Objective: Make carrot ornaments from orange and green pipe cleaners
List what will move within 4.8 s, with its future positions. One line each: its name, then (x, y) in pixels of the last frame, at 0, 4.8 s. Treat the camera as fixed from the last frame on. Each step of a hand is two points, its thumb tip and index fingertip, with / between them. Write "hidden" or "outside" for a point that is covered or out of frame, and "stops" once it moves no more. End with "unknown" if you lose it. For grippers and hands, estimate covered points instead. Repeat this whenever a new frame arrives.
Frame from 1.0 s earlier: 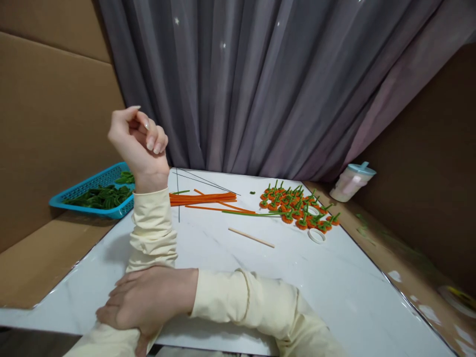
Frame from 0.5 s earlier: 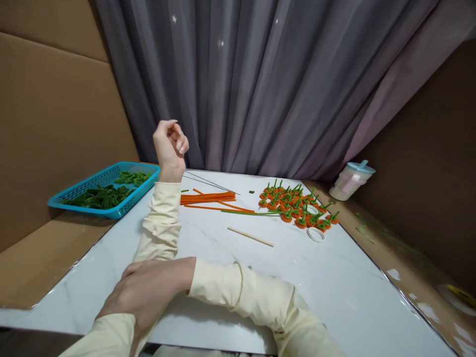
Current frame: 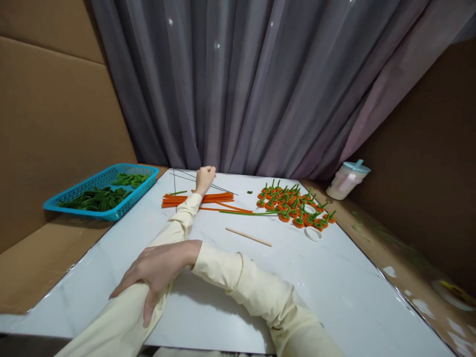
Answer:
right hand: (139, 321)/(118, 307) (136, 329)/(125, 318)

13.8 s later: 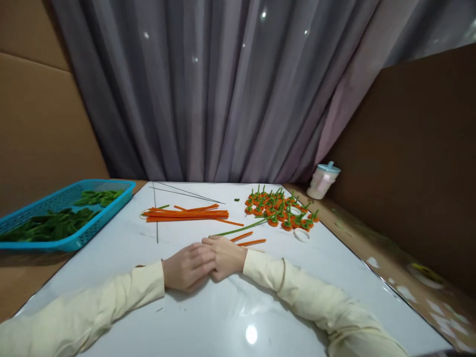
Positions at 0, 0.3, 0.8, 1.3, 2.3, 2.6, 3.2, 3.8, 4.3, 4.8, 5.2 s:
orange pipe cleaner: (237, 239) (237, 239) (202, 236) (184, 240) (146, 264) (156, 261) (196, 255) (210, 266) (207, 276) (205, 263) (196, 271)
thin wooden stick: hidden hidden hidden hidden (238, 241) (238, 241) (238, 241) (238, 241) (238, 241) (235, 229) (237, 228)
left hand: (207, 269)/(220, 268) (208, 252)/(215, 237) (183, 223)/(180, 229) (163, 200)/(147, 209) (189, 186)/(185, 183) (178, 185)/(170, 179) unknown
right hand: (203, 270)/(202, 262) (207, 255)/(205, 248) (202, 244)/(201, 236) (204, 242)/(201, 236) (131, 255)/(123, 242) (151, 255)/(140, 246) (194, 254)/(191, 246) (213, 265)/(215, 263) (214, 275)/(203, 270) (205, 280)/(184, 273) (198, 285)/(186, 281)

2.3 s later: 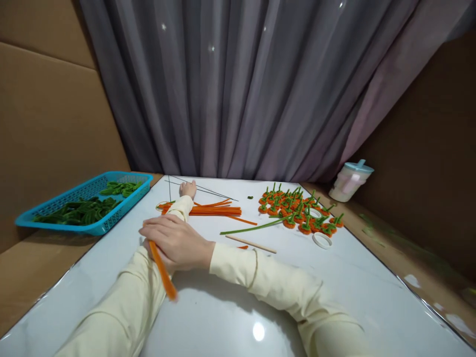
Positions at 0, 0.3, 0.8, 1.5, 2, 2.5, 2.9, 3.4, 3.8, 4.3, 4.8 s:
orange pipe cleaner: (158, 260) (167, 258) (207, 253) (221, 267) (218, 276) (216, 262) (207, 270) (205, 279) (202, 269) (241, 262) (252, 271)
orange pipe cleaner: (242, 247) (242, 247) (242, 247) (242, 247) (242, 247) (242, 247) (242, 247) (242, 247) (242, 247) (242, 247) (166, 271)
thin wooden stick: (251, 244) (251, 244) (251, 244) (251, 244) (251, 244) (248, 229) (250, 228) (252, 229) (256, 232) (246, 229) (246, 229)
left hand: (202, 182)/(199, 178) (191, 180)/(185, 174) unknown
right hand: (146, 247)/(139, 233) (164, 248)/(155, 239) (205, 251)/(202, 243) (224, 263)/(226, 262) (225, 274)/(214, 267) (215, 278)/(196, 268) (208, 281)/(196, 276) (206, 285)/(204, 277) (212, 266)/(212, 269) (236, 271)/(245, 259) (239, 271)/(252, 263)

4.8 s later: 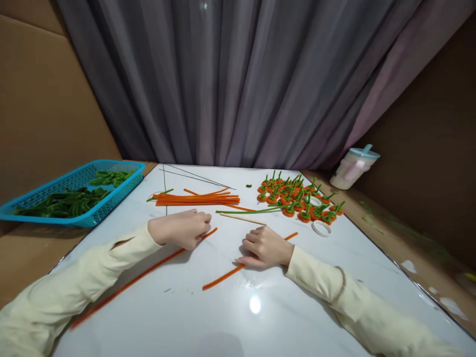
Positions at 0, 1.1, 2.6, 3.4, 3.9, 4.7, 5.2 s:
orange pipe cleaner: (249, 262) (247, 247) (251, 247) stops
orange pipe cleaner: (158, 265) (183, 254) (174, 271) stops
left hand: (204, 233)/(199, 238) (229, 214)/(219, 226) (226, 227)/(221, 236) stops
right hand: (237, 261)/(250, 252) (232, 247)/(219, 238) (229, 227)/(230, 231) (228, 227)/(230, 231) (229, 227)/(228, 228) stops

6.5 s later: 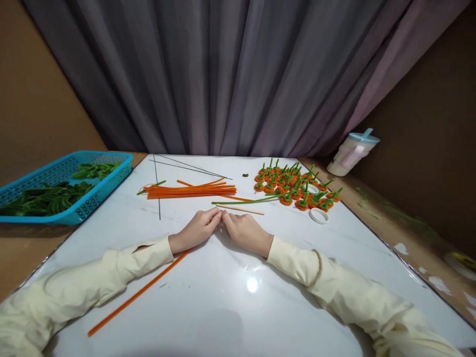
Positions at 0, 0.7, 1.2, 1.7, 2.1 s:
right hand: (226, 224)/(222, 218) (228, 222)/(220, 214) (228, 223)/(220, 214) (229, 218)/(221, 209) (228, 217)/(223, 212)

